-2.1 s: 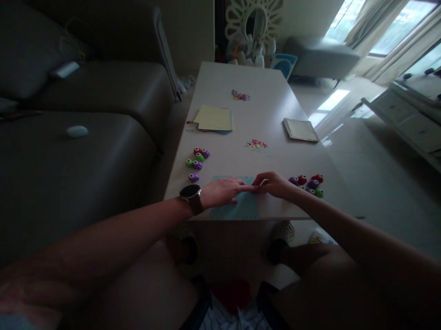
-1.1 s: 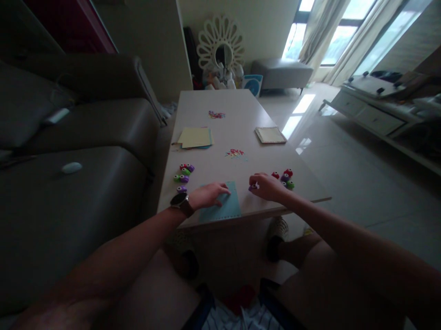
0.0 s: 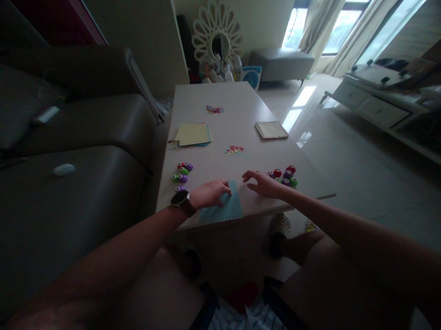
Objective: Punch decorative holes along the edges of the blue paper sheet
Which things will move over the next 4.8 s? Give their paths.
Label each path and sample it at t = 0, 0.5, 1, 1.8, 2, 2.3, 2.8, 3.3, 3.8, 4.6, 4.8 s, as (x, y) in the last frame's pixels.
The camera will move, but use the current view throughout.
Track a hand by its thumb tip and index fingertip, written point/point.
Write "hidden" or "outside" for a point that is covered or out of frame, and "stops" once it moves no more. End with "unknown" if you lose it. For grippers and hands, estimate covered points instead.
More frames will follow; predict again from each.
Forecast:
left hand: (222, 206)/(231, 197) (222, 206)/(232, 198) (222, 207)/(233, 198) (222, 209)/(233, 198) (221, 209)/(233, 198) (222, 209)/(233, 198) (222, 208)/(232, 193) (176, 174)/(179, 169) (177, 174)/(179, 170) (183, 172)/(185, 172) (186, 172)/(186, 171)
right hand: (248, 185)/(243, 180) (234, 166)/(233, 162) (231, 163)/(231, 165) (246, 149)/(245, 152) (245, 155)/(246, 158) (246, 154)/(245, 158) (249, 172)/(247, 173) stops

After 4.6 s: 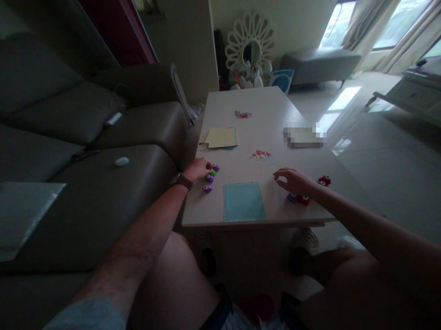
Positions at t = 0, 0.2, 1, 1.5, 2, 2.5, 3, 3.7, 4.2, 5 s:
green craft punch: (212, 172) (215, 173) (261, 183) (270, 181) (269, 185) (267, 186) (267, 190) (268, 191) (266, 193) (265, 196)
left hand: (211, 172)/(212, 172) (213, 173)/(213, 172) (261, 185)/(257, 183) (244, 195)/(247, 182) (248, 185)/(247, 186) (247, 185)/(246, 186) (246, 185)/(246, 186) (247, 185)/(247, 185) (252, 192)/(254, 184) (251, 209)/(256, 200)
right hand: (278, 181)/(274, 182) (278, 181)/(274, 182) (257, 187)/(260, 186) (268, 183)/(267, 182) (269, 188)/(269, 186) (268, 190)/(268, 187) (267, 193)/(268, 190) (267, 194)/(269, 192) (265, 193)/(265, 191) (264, 193)/(266, 194)

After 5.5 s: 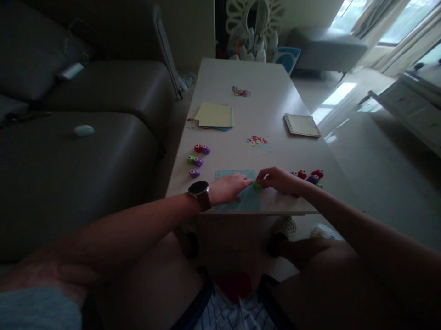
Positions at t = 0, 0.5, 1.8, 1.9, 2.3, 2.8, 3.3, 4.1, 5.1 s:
green craft punch: (258, 186) (258, 186) (268, 177) (272, 179) (273, 181) hidden hidden (283, 179) (283, 180)
left hand: (239, 199)/(249, 188) (239, 200)/(259, 183) (238, 201)/(249, 192) (238, 201)/(249, 192) (238, 201)/(248, 193) (237, 201)/(248, 192) (237, 201)/(248, 192) (237, 201)/(247, 193) (199, 152)/(201, 149)
right hand: (257, 183)/(258, 184) (257, 183)/(258, 184) (270, 181)/(268, 178) (275, 181)/(273, 178) (269, 187)/(263, 186) (271, 178)/(268, 176) (277, 181)/(272, 180) (284, 187)/(277, 182) (278, 181)/(275, 177)

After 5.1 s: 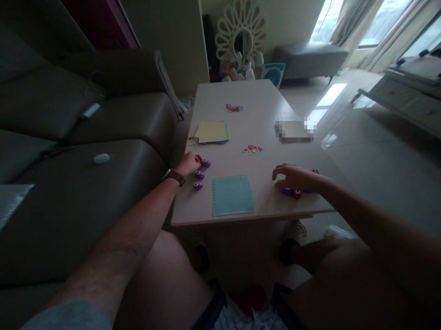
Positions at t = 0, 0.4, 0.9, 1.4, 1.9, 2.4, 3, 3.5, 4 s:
red craft punch: (199, 159) (227, 163) (257, 180) (263, 179) (261, 183) (258, 184) (254, 190) stops
left hand: (201, 166)/(203, 163) (229, 166)/(228, 155) (255, 185)/(256, 168) (233, 187)/(233, 175) (236, 179)/(234, 178) (236, 180)/(233, 178) (237, 182)/(238, 174) (239, 208)/(246, 200) (237, 205)/(247, 202)
right hand: (277, 184)/(273, 181) (269, 180)/(266, 177) (253, 185)/(250, 182) (263, 183)/(262, 181) (264, 186)/(262, 183) (260, 188)/(259, 185) (256, 193)/(255, 191) stops

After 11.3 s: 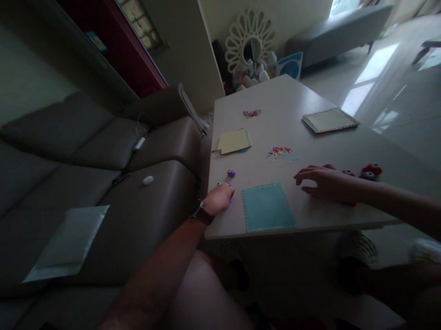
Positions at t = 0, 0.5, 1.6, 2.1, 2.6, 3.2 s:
purple craft punch: (226, 199) (226, 199) (283, 190) (298, 195) (300, 196) (296, 197)
left hand: (227, 200)/(232, 199) (227, 187)/(227, 186) (284, 199)/(280, 188) (266, 203)/(266, 185) (268, 191)/(265, 192) (268, 192)/(266, 191)
right hand: (304, 187)/(298, 187) (305, 187)/(300, 187) (283, 197)/(279, 195) (308, 199)/(294, 196) (307, 200)/(299, 198) (301, 201)/(297, 197)

